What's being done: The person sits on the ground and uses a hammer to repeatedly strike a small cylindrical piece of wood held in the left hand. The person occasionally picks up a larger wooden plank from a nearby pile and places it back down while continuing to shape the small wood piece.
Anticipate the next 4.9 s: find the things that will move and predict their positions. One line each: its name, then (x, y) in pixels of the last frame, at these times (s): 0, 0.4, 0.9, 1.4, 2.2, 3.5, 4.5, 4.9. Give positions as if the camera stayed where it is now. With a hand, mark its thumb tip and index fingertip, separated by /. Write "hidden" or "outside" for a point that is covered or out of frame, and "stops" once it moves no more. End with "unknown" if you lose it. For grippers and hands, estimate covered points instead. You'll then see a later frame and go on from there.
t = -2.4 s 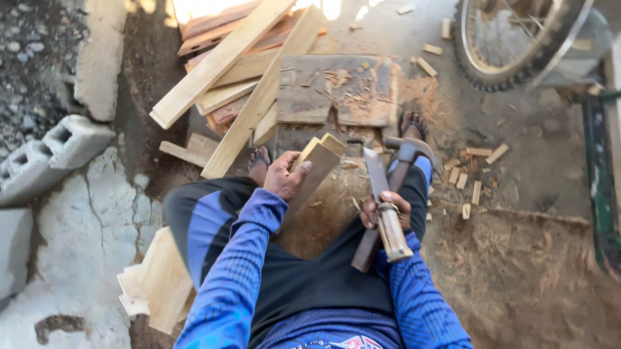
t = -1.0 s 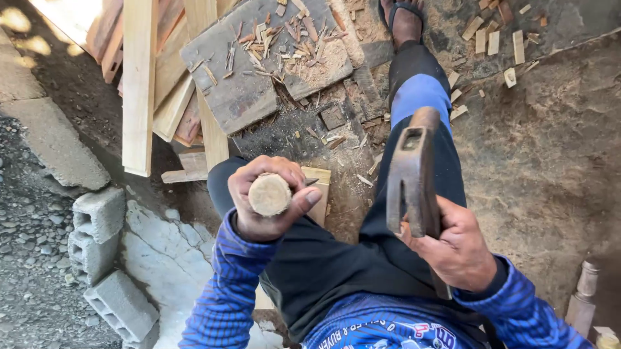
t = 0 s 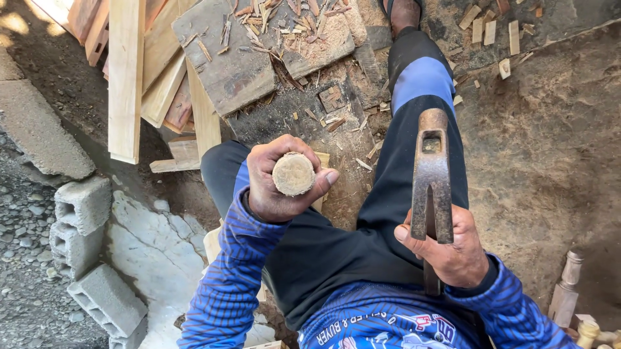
claw hammer: (432, 194) (433, 194) (434, 194) (433, 194) (434, 194) (434, 196) (338, 175) (334, 248)
left hand: (332, 176)/(315, 167) (333, 175)/(315, 167) (333, 176)/(315, 167) (332, 173)/(314, 164) (335, 174)/(317, 165) (335, 172)/(317, 164) (319, 159)/(321, 147) (324, 178)/(318, 168)
right hand: (400, 235)/(410, 233) (400, 235)/(408, 230) (400, 235)/(406, 232) (397, 234)/(405, 232) (397, 235)/(406, 232) (397, 236)/(405, 232) (372, 206)/(398, 207) (372, 292)/(392, 255)

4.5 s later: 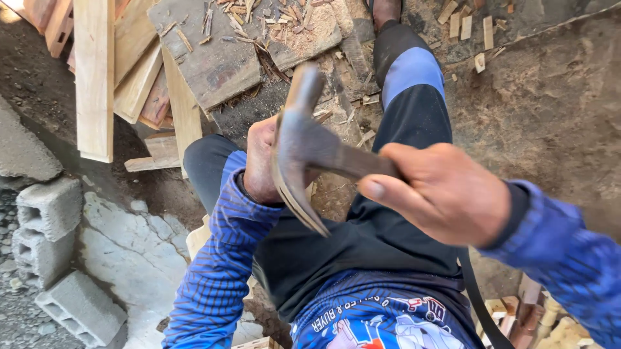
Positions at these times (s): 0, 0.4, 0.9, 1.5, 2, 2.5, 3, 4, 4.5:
claw hammer: (335, 157) (335, 226) (298, 211) (346, 178) (370, 174) (333, 198) (325, 188) (379, 163) (378, 161)
wooden-handled chisel: hidden hidden (289, 178) (217, 158) (281, 169) hidden hidden (274, 161) (278, 164)
left hand: (314, 142)/(315, 131) (318, 163)/(312, 153) (319, 189)/(303, 176) (240, 128)/(217, 129) (318, 166)/(305, 159) (316, 166)/(312, 154) (326, 182)/(312, 174) (315, 158)/(299, 151) (319, 164)/(302, 155)
right hand: (370, 186)/(393, 189) (376, 265)/(391, 232) (324, 237)/(365, 214) (362, 214)/(385, 209) (393, 209)/(402, 215) (370, 231)/(402, 214) (351, 214)/(392, 199) (403, 194)/(406, 204) (402, 196)/(405, 201)

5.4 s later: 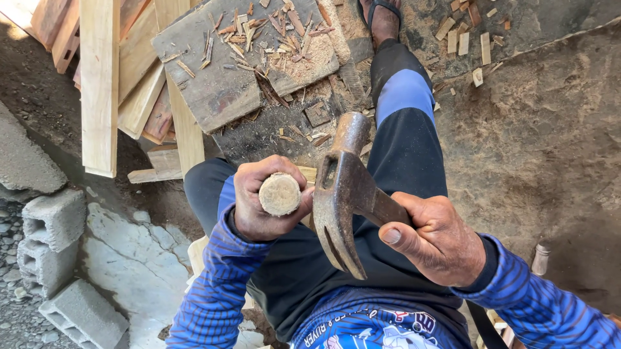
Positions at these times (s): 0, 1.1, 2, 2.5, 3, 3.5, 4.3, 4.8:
claw hammer: (363, 197) (276, 280) (529, 219) (443, 164) (374, 119) (317, 82) (307, 204) (296, 201)
wooden-handled chisel: (279, 194) (279, 212) (476, 239) (419, 186) (373, 143) (335, 108) (306, 205) (321, 217)
short pale yellow wood piece: (307, 181) (307, 181) (307, 181) (302, 159) outside (279, 320) outside outside
left hand: (316, 194)/(301, 188) (310, 213)/(298, 204) (474, 287)/(470, 258) (323, 150)/(283, 144) outside (286, 274)/(284, 291) (352, 313)/(345, 326) outside/(274, 328)
right hand: (387, 234)/(393, 235) (322, 311)/(364, 272) (445, 282)/(421, 279) unknown

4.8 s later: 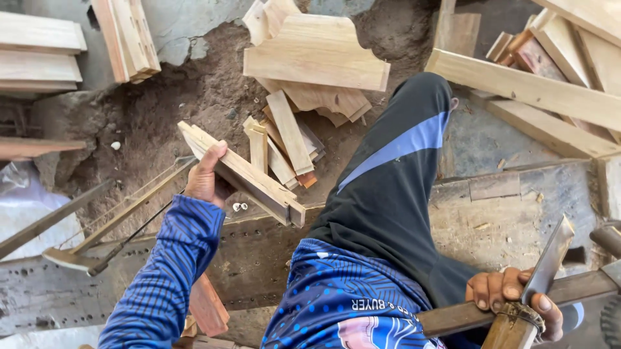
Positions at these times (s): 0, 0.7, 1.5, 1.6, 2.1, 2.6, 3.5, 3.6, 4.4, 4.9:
claw hammer: (558, 293) (542, 301) (572, 290) (572, 289) (565, 289) (562, 297) (564, 314) (540, 319) outside outside
wooden-handled chisel: (526, 305) (510, 317) (536, 294) (537, 291) (532, 291) (527, 295) (544, 322) (549, 319) outside outside
short gray-brown wood piece: (243, 174) (334, 176) (260, 198) (255, 200) (265, 210) (267, 225) (276, 127) (279, 148) (279, 148) hidden
short reddish wood piece: (206, 303) (206, 303) (206, 303) (206, 303) (206, 303) (206, 303) (206, 303) (206, 303) (294, 207) (510, 225)
left hand: (222, 146)/(229, 149) (210, 133)/(273, 122) (226, 212)/(292, 175) (215, 205)/(290, 184) (203, 194)/(285, 191) (211, 205)/(288, 211) (198, 158)/(153, 137) (177, 196)/(133, 182) (288, 214)/(246, 152) (464, 220)/(494, 194)
right hand: (546, 305)/(522, 286) (533, 315)/(511, 295) (551, 301)/(527, 280) (552, 298)/(527, 276) (545, 296)/(521, 278) (541, 308)/(515, 287) (564, 326)/(535, 306) (565, 323)/(538, 306) outside outside

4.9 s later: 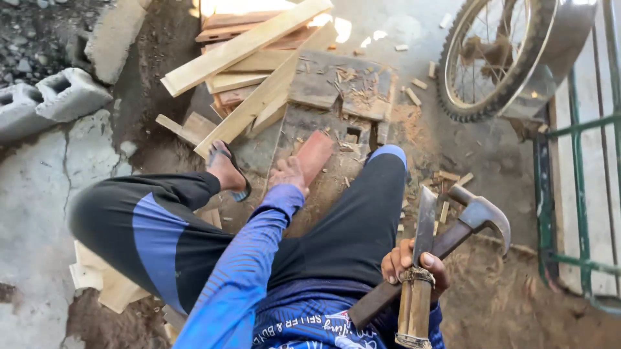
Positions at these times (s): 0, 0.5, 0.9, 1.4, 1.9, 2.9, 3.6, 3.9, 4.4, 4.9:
claw hammer: (448, 240) (394, 220) (378, 172) (399, 200) (401, 197) (394, 191) (377, 191) (365, 175) (357, 158) (354, 133)
wooden-handled chisel: (418, 273) (376, 248) (366, 207) (313, 108) (306, 119) (315, 125) (315, 125) (313, 127) (313, 127) (308, 133)
short reddish wood piece: (309, 163) (295, 179) (311, 153) stops
left hand: (304, 187)/(291, 160) (319, 211)/(302, 155) (384, 222)/(397, 202) (334, 122)/(328, 111) (328, 128)/(320, 121) (335, 135)/(327, 127) (336, 136)/(327, 127) (334, 137)/(326, 128) (334, 138)/(326, 128) (326, 143)/(323, 132)
right hand: (431, 255)/(412, 248) (383, 227)/(367, 239) (364, 197)/(357, 188) (359, 208)/(371, 210) (360, 208)/(369, 208) (357, 199)/(364, 203) (345, 198)/(352, 204) (354, 186)/(349, 194) (364, 165)/(348, 179) (368, 141)/(368, 152)

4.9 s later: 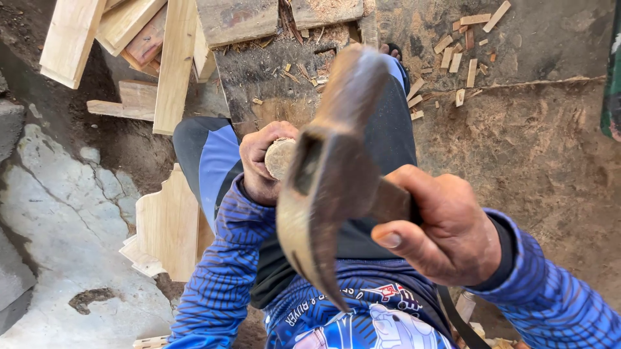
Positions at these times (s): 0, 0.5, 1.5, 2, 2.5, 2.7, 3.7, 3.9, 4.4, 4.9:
claw hammer: (349, 189) (328, 252) (311, 200) (375, 168) (403, 171) (403, 174) (397, 178) (396, 179) (394, 180) (382, 183)
wooden-handled chisel: (280, 159) (274, 169) (294, 167) (265, 151) (253, 144) (266, 146) (266, 146) (264, 146) (261, 140) (264, 144)
left hand: (313, 163)/(302, 141) (317, 170)/(304, 152) (321, 178)/(309, 158) (305, 152)/(289, 141) (302, 142)/(281, 132) (308, 144)/(290, 137) (305, 146)/(288, 140) stops
right hand: (378, 231)/(380, 204) (360, 275)/(376, 243) (339, 229)/(368, 209) (393, 203)/(384, 204) (418, 203)/(385, 192) (420, 206)/(387, 195) (411, 211)/(386, 204) (411, 212)/(386, 204) (407, 214)/(384, 210) (392, 215)/(369, 200)

